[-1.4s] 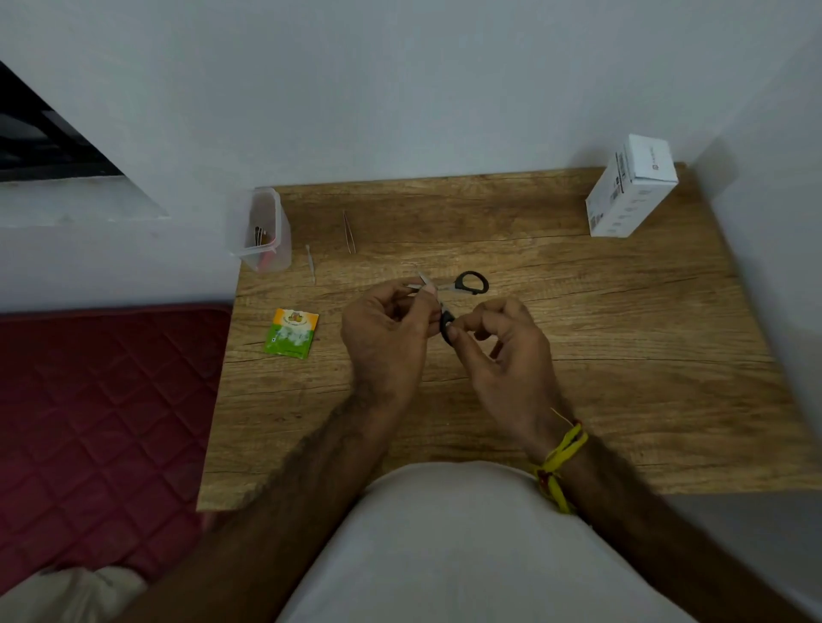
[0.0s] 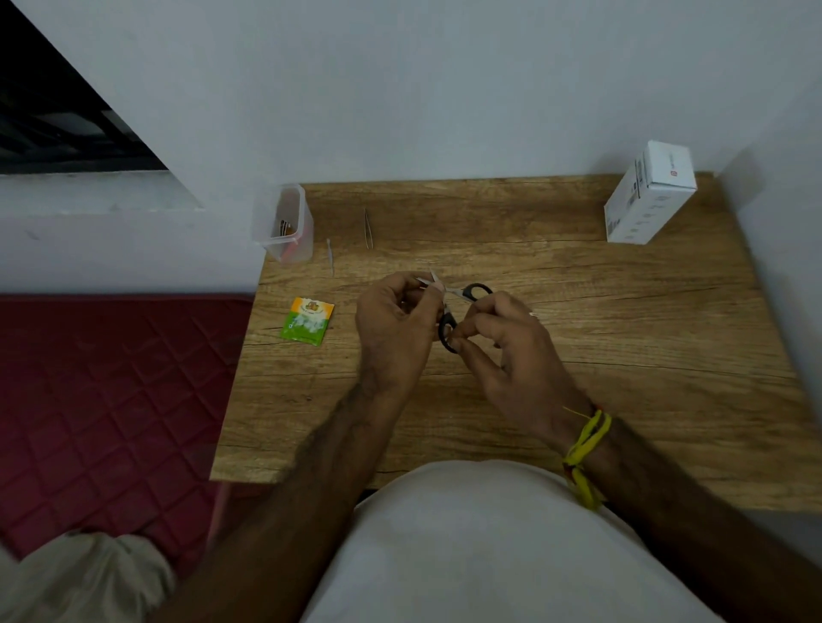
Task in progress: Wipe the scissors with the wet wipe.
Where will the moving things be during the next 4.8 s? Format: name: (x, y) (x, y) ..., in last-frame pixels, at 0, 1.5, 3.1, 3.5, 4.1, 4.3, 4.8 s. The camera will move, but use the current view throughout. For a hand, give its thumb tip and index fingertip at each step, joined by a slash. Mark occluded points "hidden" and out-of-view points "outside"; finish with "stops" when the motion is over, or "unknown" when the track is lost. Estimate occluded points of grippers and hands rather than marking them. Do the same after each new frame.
small black-handled scissors: (450, 303) (442, 326) (433, 344) (438, 348) (443, 334) (440, 326) (426, 325)
left hand: (434, 285)/(442, 287) (436, 307)/(437, 315) (443, 313)/(444, 315) (446, 313)/(447, 315) (446, 314)/(448, 314) (437, 308)/(438, 307) (420, 301)/(419, 300)
right hand: (457, 342)/(453, 336) (465, 361)/(446, 359) (439, 339)/(432, 339) unknown

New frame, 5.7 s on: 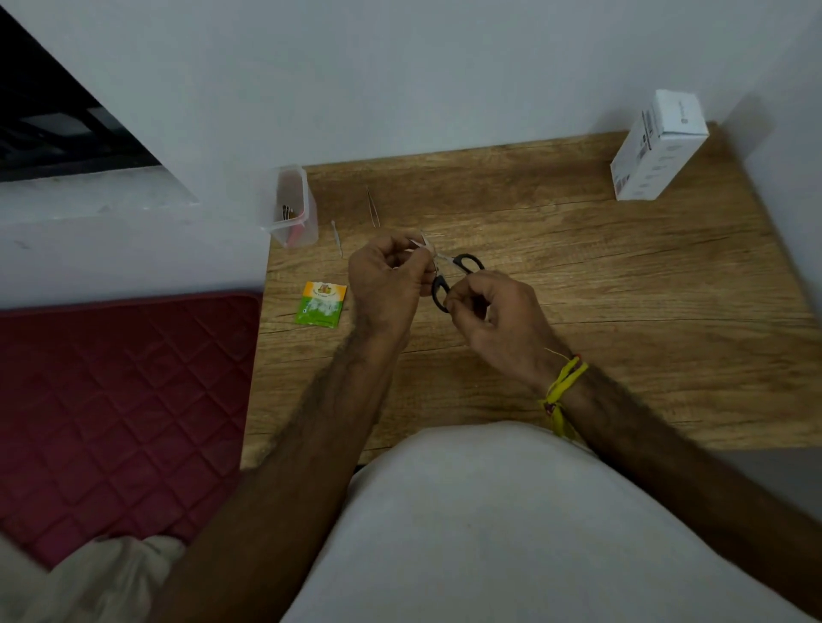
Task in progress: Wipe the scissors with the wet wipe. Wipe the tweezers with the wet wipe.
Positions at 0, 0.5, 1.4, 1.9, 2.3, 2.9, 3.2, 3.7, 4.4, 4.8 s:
small black-handled scissors: (444, 270) (429, 263) (422, 282) (435, 272) (435, 275) (319, 249) (268, 200) (274, 213) (282, 228) (282, 228)
small folded white wet wipe: hidden (439, 303) (443, 285) (450, 295) (447, 295) (381, 259) (377, 239) (378, 228) (412, 236) (435, 234)
left hand: (421, 254)/(422, 250) (406, 257)/(406, 253) (406, 265)/(411, 265) (424, 283)/(427, 276) (427, 281)/(426, 273) (321, 243)/(308, 239) (275, 202)/(266, 198) (286, 187)/(261, 186) (382, 204)/(366, 213) (391, 219)/(386, 223)
right hand: (453, 306)/(448, 309) (447, 296)/(442, 302) (452, 277)/(448, 283) (456, 288)/(451, 295) (455, 288)/(449, 296) (383, 252)/(381, 261) (377, 239)/(379, 245) (382, 233)/(377, 234) (412, 237)/(413, 236) (437, 235)/(436, 235)

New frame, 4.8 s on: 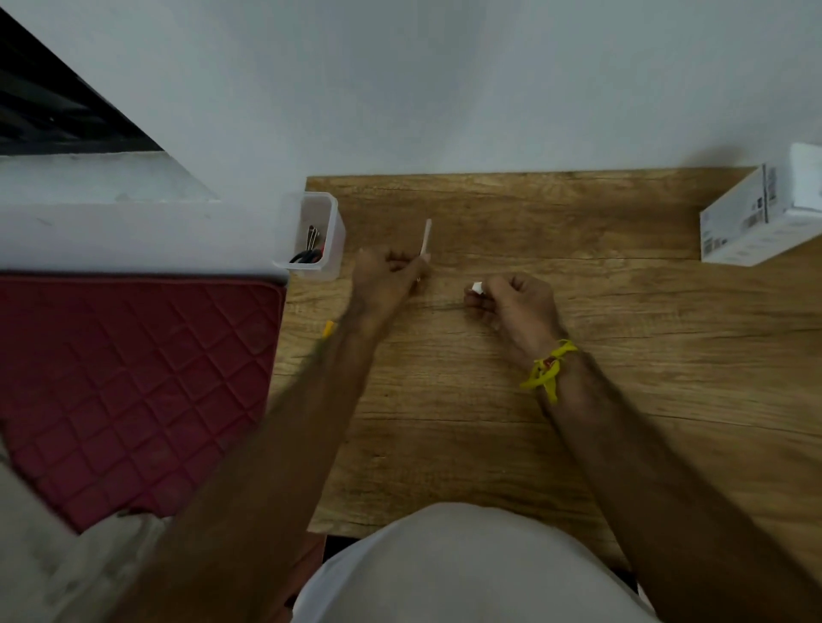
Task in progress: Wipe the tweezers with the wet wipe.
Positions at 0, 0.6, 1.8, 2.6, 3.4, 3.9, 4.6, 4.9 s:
small folded white wet wipe: (478, 288) (502, 337) (504, 358) (495, 362) (492, 363) (495, 360) (498, 363) (504, 369)
metal tweezers: (425, 244) (473, 342) (498, 396) (497, 403) (491, 395) (493, 392) (495, 397) (492, 390)
left hand: (428, 265)/(422, 267) (477, 380)/(471, 362) (493, 425)/(506, 413) (490, 431)/(504, 421) (488, 427)/(500, 420) (487, 418)/(498, 414) (489, 427)/(500, 415) (485, 419)/(497, 410)
right hand: (480, 289)/(479, 291) (510, 333)/(511, 329) (519, 364)/(516, 358) (514, 364)/(506, 361) (515, 368)/(507, 361) (514, 365)/(508, 362) (516, 370)/(510, 365) (510, 372)/(505, 367)

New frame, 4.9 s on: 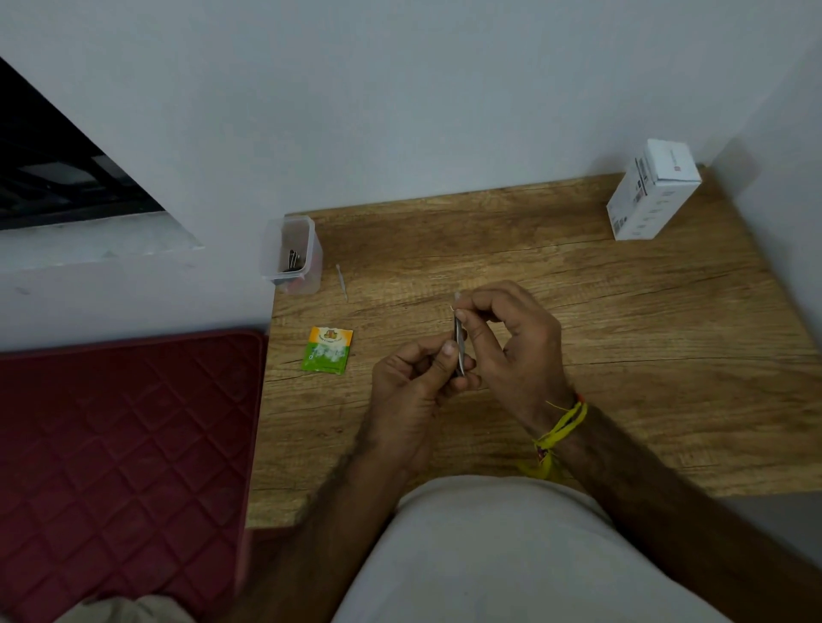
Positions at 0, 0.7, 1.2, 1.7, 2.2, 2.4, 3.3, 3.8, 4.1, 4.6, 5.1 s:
small folded white wet wipe: (465, 309) (477, 316) (486, 323) (540, 341) (526, 347) (500, 347) hidden hidden hidden hidden (483, 317)
metal tweezers: (460, 337) (460, 330) (491, 337) (547, 353) (534, 356) (505, 348) (460, 324) (467, 313) (465, 304) (462, 297) (471, 296)
left hand: (456, 350)/(465, 345) (456, 347)/(468, 339) (486, 352)/(499, 344) (544, 370)/(550, 354) (530, 372)/(535, 357) (501, 365)/(509, 353) (457, 338)/(467, 332) (464, 323)/(472, 320) (462, 318)/(469, 314) (463, 316)/(470, 312) (473, 314)/(472, 308)
right hand: (471, 312)/(466, 307) (470, 321)/(465, 316) (500, 324)/(495, 319) (560, 340)/(555, 337) (540, 347)/(536, 345) (518, 348)/(512, 343) (473, 336)/(469, 330) (483, 329)/(479, 323) (484, 329)/(483, 325) (490, 336)/(487, 331) (491, 316)/(488, 314)

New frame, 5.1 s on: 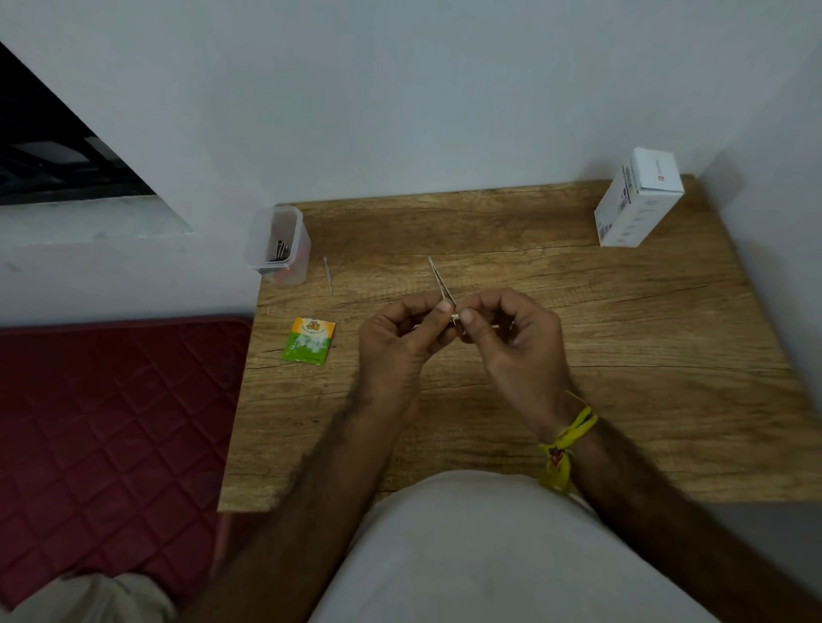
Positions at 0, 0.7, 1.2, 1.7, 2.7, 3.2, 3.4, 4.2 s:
small folded white wet wipe: (456, 316) (475, 295) (460, 288) (460, 299) hidden hidden hidden hidden
metal tweezers: (446, 294) (457, 316) (465, 329) (463, 335) (467, 335) (464, 332) (465, 334) (459, 329)
left hand: (446, 312)/(447, 307) (465, 325)/(452, 302) (459, 330)/(468, 320) (461, 332)/(472, 323) (462, 329)/(472, 321) (458, 330)/(468, 321) stops
right hand: (464, 316)/(460, 313) (485, 290)/(482, 288) (478, 288)/(474, 286) (473, 301)/(470, 299) (476, 309)/(472, 305) (472, 314)/(468, 311) stops

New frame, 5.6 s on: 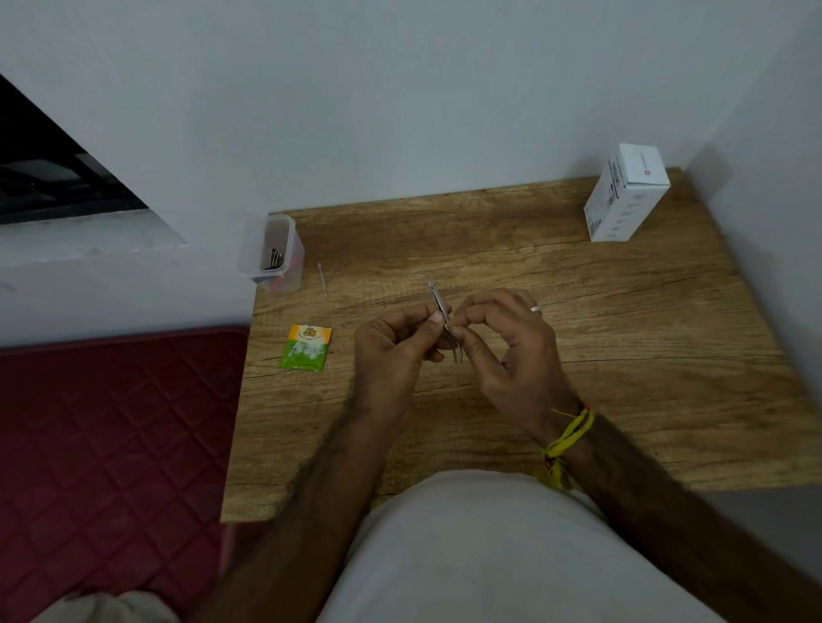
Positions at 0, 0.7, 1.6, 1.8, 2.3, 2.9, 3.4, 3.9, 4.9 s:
metal tweezers: (444, 319) (431, 306) (425, 302) (425, 303) (438, 309) (444, 309) (449, 308) (445, 311) (444, 312)
left hand: (439, 320)/(447, 312) (424, 307)/(429, 299) (424, 301)/(411, 290) (432, 310)/(413, 290) (444, 318)/(434, 307) stops
right hand: (458, 332)/(456, 325) (454, 333)/(451, 327) (471, 318)/(469, 314) (475, 315)/(474, 307) (480, 307)/(476, 302) (489, 299)/(486, 292) (485, 299)/(482, 291) (486, 305)/(481, 296) (482, 310)/(477, 306)

